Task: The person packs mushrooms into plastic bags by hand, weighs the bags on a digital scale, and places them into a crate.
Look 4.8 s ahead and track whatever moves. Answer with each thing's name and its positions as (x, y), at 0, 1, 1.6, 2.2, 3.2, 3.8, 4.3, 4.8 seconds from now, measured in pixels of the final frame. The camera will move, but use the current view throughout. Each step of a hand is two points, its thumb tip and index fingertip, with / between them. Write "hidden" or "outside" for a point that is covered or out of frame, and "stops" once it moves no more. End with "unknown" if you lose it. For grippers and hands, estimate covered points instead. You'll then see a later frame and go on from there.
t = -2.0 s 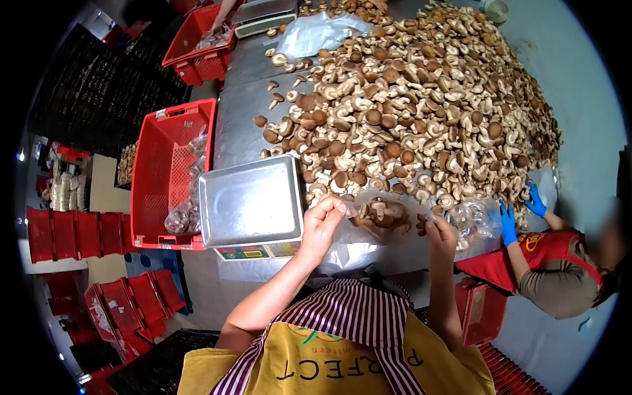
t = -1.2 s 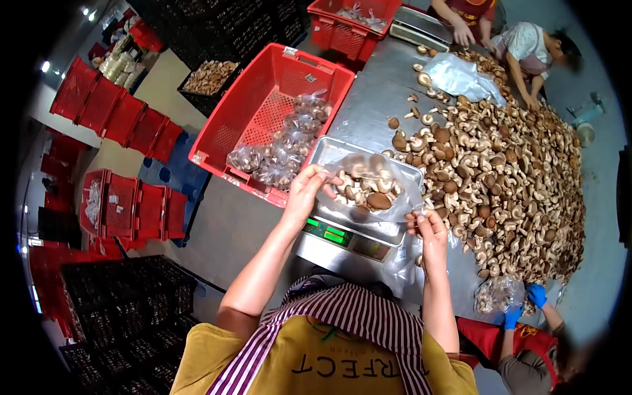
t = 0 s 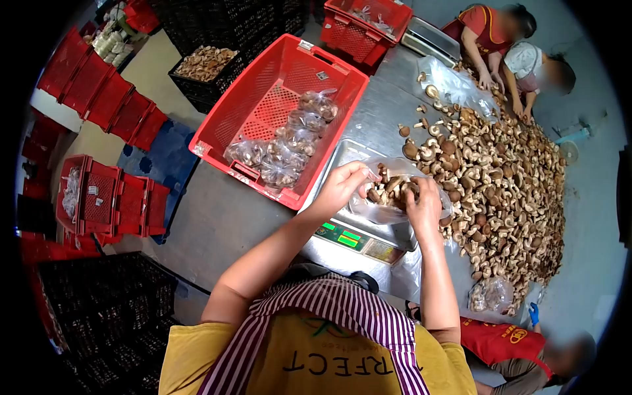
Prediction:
clear plastic bag of mushrooms: (393, 191) (388, 196) (394, 195) (395, 192) (386, 194) (394, 194) (398, 199) (403, 201)
left hand: (367, 171)/(376, 180) (379, 180)/(378, 190) (375, 190)/(377, 188) (378, 193)/(378, 195) (379, 200)/(380, 195) (373, 206)/(374, 195) (364, 204)/(366, 203) (371, 202)/(370, 201)
right hand: (412, 192)/(417, 180) (468, 229)/(458, 225) (420, 211)/(420, 205) (405, 218)/(414, 205) (478, 223)/(479, 221) (437, 225)/(443, 221) (430, 267)/(427, 264) (467, 245)/(468, 245)

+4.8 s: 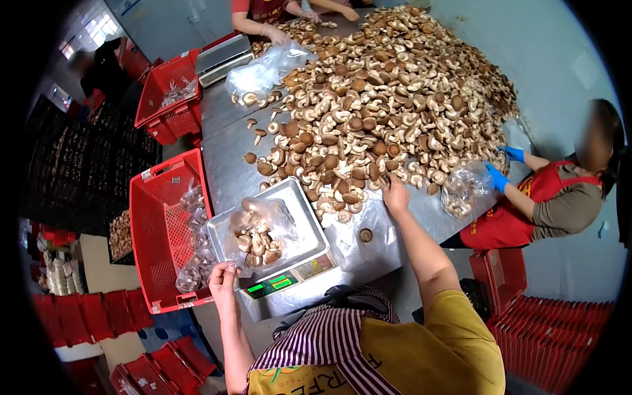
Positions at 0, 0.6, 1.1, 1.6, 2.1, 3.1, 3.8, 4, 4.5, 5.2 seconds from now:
clear plastic bag of mushrooms: (259, 237) (271, 229) (271, 224) (257, 238) (270, 232) (262, 233) (203, 253) (188, 267) (198, 269) (188, 267)
left hand: (232, 267)/(232, 266) (222, 263)/(225, 261) (207, 259)/(211, 258) (221, 252)/(225, 253) (226, 233)/(228, 232) (196, 232)/(204, 223) (157, 253)/(161, 249) (159, 252)/(160, 245) (178, 267)/(177, 262) (179, 277)/(178, 270)
right hand: (386, 184)/(389, 181) (270, 246)/(260, 235) (277, 216)/(281, 218) (234, 236)/(227, 235) (245, 261)/(248, 257) (246, 275)/(244, 266) (227, 204)/(221, 196) (305, 182)/(305, 177) (442, 210)/(454, 213) (469, 177)/(485, 183)

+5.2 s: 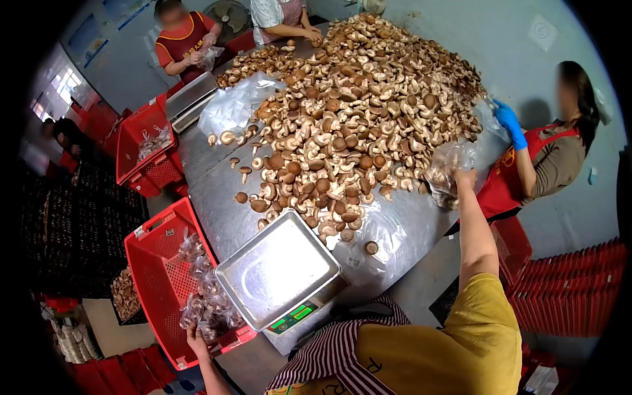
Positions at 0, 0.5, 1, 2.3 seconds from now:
clear plastic bag of mushrooms: (450, 168) (435, 167) (268, 265) (251, 279)
left hand: (197, 329)/(194, 323) (205, 305)/(204, 298) (239, 287)/(219, 270) (200, 286)/(208, 289)
right hand: (454, 168)/(470, 170) (440, 142)/(437, 138) (303, 236)/(300, 235) (264, 249)/(259, 248)

